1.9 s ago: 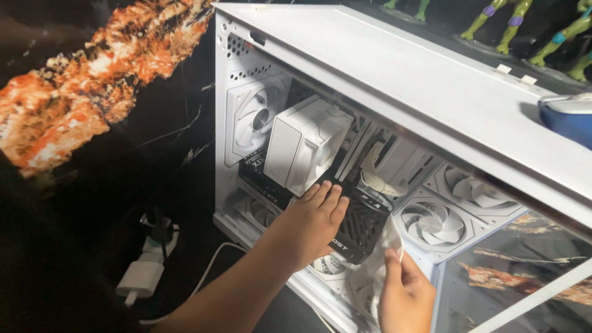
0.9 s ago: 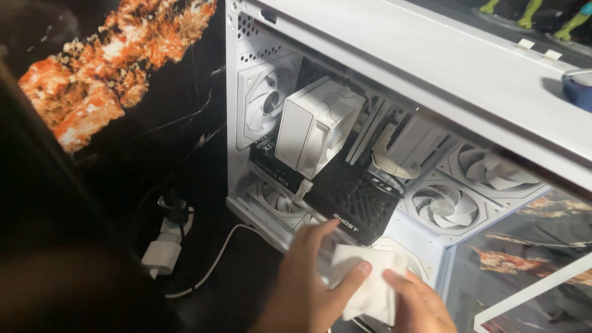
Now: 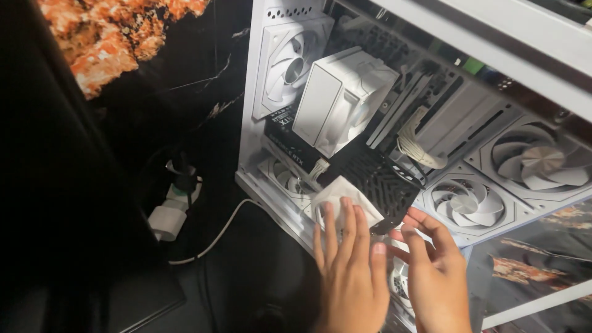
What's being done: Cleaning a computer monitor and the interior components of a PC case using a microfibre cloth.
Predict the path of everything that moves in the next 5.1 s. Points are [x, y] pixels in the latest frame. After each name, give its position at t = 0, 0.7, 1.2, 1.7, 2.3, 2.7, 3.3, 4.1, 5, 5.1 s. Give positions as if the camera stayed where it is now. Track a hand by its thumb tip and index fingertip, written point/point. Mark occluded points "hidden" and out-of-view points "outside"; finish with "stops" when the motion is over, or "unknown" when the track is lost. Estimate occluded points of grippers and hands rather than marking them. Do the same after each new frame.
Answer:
white cleaning cloth: [344, 203] [351, 211] [334, 198] [330, 189] [323, 206] [262, 202] [275, 180] hidden hidden hidden
left hand: [378, 247]/[354, 208] [380, 254]/[353, 217] [377, 247]/[353, 205] [367, 233]/[337, 194] [344, 219]/[335, 204] [268, 201]/[268, 193] [312, 208]/[274, 175] [308, 186]/[306, 179] [335, 181]/[338, 171] [330, 179]/[334, 172]
right hand: [407, 228]/[407, 212] [411, 225]/[405, 212] [411, 220]/[403, 210] [408, 211]/[402, 204] [417, 199]/[419, 193] [332, 203]/[340, 186] [328, 207]/[335, 186] [334, 206]/[344, 185] [336, 211]/[344, 188] [333, 212]/[344, 191]

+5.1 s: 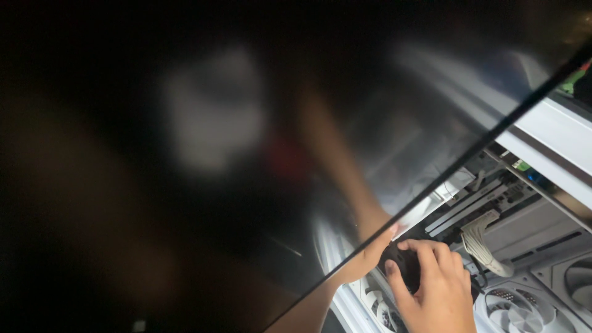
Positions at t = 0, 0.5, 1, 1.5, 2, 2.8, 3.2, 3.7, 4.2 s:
white cleaning cloth: hidden hidden [355, 185] [355, 179] hidden hidden [416, 213] [411, 232] [467, 271]
left hand: [388, 229]/[392, 222] [411, 251]/[392, 199] [397, 258]/[372, 188] [407, 257]/[388, 187] [421, 289]/[405, 235] [466, 257]/[406, 193] [464, 298]/[414, 225] [443, 322]/[412, 249] [400, 310]/[392, 270]
right hand: [387, 264]/[402, 245] [387, 272]/[402, 248] [384, 266]/[400, 245] [389, 257]/[404, 236] [391, 266]/[407, 233] [411, 292]/[459, 253] [413, 302]/[459, 259] [397, 295]/[428, 244] [468, 300]/[472, 291]

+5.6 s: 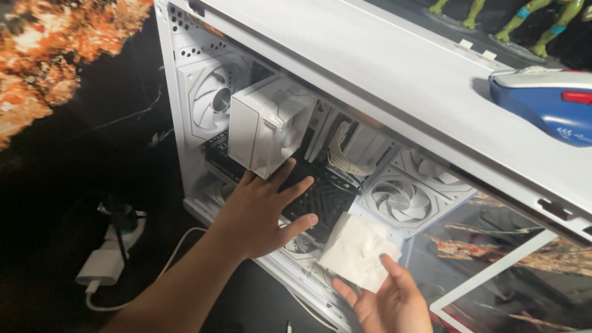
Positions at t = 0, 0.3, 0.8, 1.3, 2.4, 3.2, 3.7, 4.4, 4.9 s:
white cleaning cloth: [359, 252] [395, 252] [353, 236] [339, 253] [351, 240] [382, 243] [401, 245] [368, 241] [357, 246]
left hand: [314, 222]/[308, 178] [318, 223]/[310, 178] [296, 269]/[294, 242] [296, 271]/[300, 235] [298, 271]/[304, 235] [300, 269]/[303, 240] [299, 269]/[301, 238] [317, 257]/[313, 242] [315, 255]/[312, 238]
right hand: [390, 259]/[365, 237] [403, 268]/[398, 259] [352, 241]/[350, 233] [329, 282]/[332, 262] [322, 266]/[340, 234] [351, 251]/[351, 242] [397, 267]/[397, 256] [366, 249]/[362, 240] [358, 259]/[358, 248]

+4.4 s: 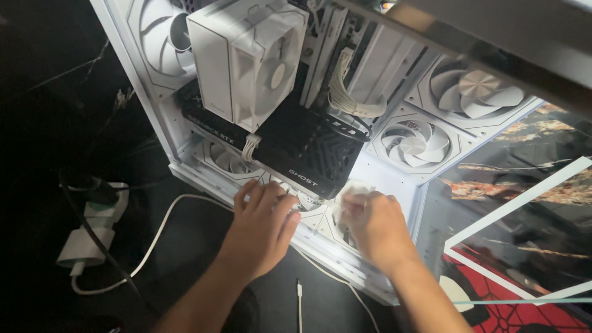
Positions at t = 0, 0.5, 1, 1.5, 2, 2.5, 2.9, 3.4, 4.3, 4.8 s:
white cleaning cloth: [353, 197] [342, 204] [348, 195] [379, 206] [348, 206] [348, 210] [339, 219] [372, 207] [344, 205] [390, 207]
left hand: [297, 217]/[292, 200] [295, 214]/[291, 196] [293, 213]/[290, 196] [292, 218]/[288, 199] [337, 258]/[335, 246] [335, 254]/[329, 243] [339, 256]/[332, 249] [338, 254]/[342, 236] [340, 253]/[341, 236] [340, 248]/[342, 232]
right hand: [352, 206]/[347, 197] [343, 217]/[343, 206] [353, 190]/[352, 195] [386, 210]/[391, 210] [346, 216]/[349, 212] [349, 232]/[342, 214] [346, 228]/[340, 220] [380, 202]/[380, 201] [345, 214]/[349, 207] [386, 208]/[396, 205]

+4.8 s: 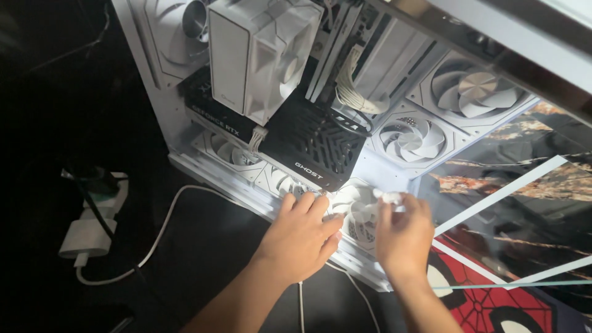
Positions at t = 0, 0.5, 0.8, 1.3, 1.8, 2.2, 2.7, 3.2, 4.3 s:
white cleaning cloth: [388, 198] [356, 243] [368, 253] [372, 233] [381, 236] [378, 240] [369, 241] [361, 232] [357, 193]
left hand: [339, 238]/[341, 222] [338, 240]/[343, 215] [338, 232]/[342, 216] [337, 227]/[338, 205] [337, 232]/[341, 215] [334, 228]/[335, 201] [332, 229]/[337, 200] [332, 229]/[333, 189] [334, 229]/[333, 200]
right hand: [384, 199]/[394, 196] [364, 251]/[362, 234] [370, 262]/[374, 250] [371, 243]/[382, 228] [377, 242]/[389, 233] [377, 243]/[381, 234] [372, 246]/[378, 234] [367, 245]/[371, 226] [366, 198]/[379, 179]

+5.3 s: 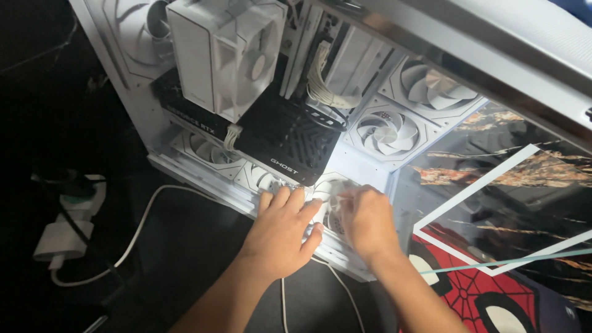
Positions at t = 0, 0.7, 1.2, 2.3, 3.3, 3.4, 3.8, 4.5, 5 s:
white cleaning cloth: [344, 197] [324, 186] [366, 160] [355, 174] [353, 171] [353, 171] [357, 169] [363, 159] [357, 179]
left hand: [318, 227]/[318, 202] [320, 230]/[320, 208] [296, 235]/[311, 203] [291, 217]/[302, 188] [285, 216]/[296, 187] stops
right hand: [346, 203]/[341, 198] [326, 178]/[322, 170] [378, 156]/[375, 152] [357, 152]/[378, 166] [339, 172]/[345, 174] [357, 161]/[360, 170] [362, 161]/[364, 170] [327, 188]/[335, 196] [364, 160]/[365, 149]

